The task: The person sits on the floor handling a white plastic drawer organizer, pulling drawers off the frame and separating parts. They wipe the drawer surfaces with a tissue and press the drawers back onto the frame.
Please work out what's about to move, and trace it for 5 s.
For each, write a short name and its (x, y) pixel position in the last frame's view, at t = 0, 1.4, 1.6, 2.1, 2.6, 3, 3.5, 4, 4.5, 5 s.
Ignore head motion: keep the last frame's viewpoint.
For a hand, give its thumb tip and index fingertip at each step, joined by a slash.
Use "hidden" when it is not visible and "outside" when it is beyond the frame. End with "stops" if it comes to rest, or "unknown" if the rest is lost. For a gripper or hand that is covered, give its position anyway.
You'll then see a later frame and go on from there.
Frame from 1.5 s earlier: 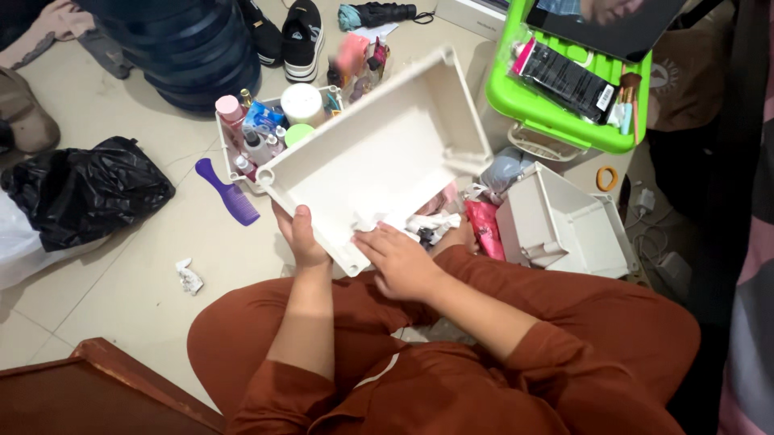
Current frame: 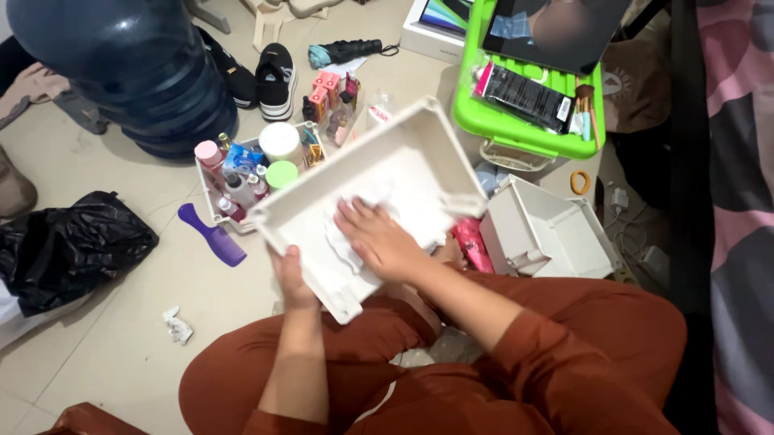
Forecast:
white plastic organizer frame: (369, 203) (346, 204) (349, 213) (365, 219) (359, 214) (375, 221) (365, 219) (368, 218) (377, 227) (381, 228)
white wiping tissue: (353, 230) (435, 183) (434, 199) (441, 204) (446, 207) (462, 222) (451, 242) (429, 266) (429, 215) (424, 209)
left hand: (298, 250)/(276, 214) (290, 260)/(256, 219) (293, 265)/(256, 221) (313, 270)/(273, 219) (310, 269)/(269, 221) (324, 275)/(278, 226) (302, 256)/(273, 218) (302, 257)/(275, 221) (326, 266)/(285, 225) (340, 273)/(291, 228)
right hand: (353, 246)/(343, 213) (414, 194)/(417, 176) (417, 200)/(418, 193) (422, 201)/(425, 197) (424, 218)/(423, 213) (423, 212)/(426, 209) (426, 255)/(416, 245) (416, 270)/(407, 259) (426, 229)/(434, 218) (426, 218)/(428, 212)

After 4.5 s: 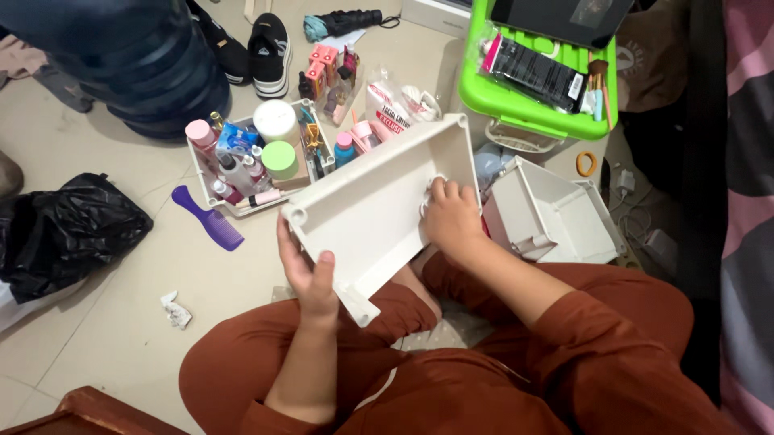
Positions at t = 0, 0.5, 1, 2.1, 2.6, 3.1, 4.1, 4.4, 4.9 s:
white plastic organizer frame: (379, 211) (382, 213) (374, 206) (384, 213) (363, 199) (349, 184) (369, 200) (360, 198) (360, 196)
white wiping tissue: (431, 198) (425, 191) (422, 184) (419, 193) (407, 205) (391, 214) (412, 179) (401, 188) (414, 166)
left hand: (327, 252)/(283, 209) (341, 259)/(290, 212) (331, 260)/(279, 212) (352, 265)/(289, 216) (320, 257)/(264, 218) (292, 244)/(247, 215) (343, 275)/(278, 234) (331, 269)/(266, 230) (320, 260)/(263, 227)
right hand: (427, 213)/(436, 201) (427, 200)/(429, 195) (424, 195)/(428, 184) (416, 196)/(418, 192) (409, 212)/(408, 200) (402, 222)/(392, 204) (403, 173)/(411, 167) (402, 196)/(402, 184) (415, 184)/(415, 166)

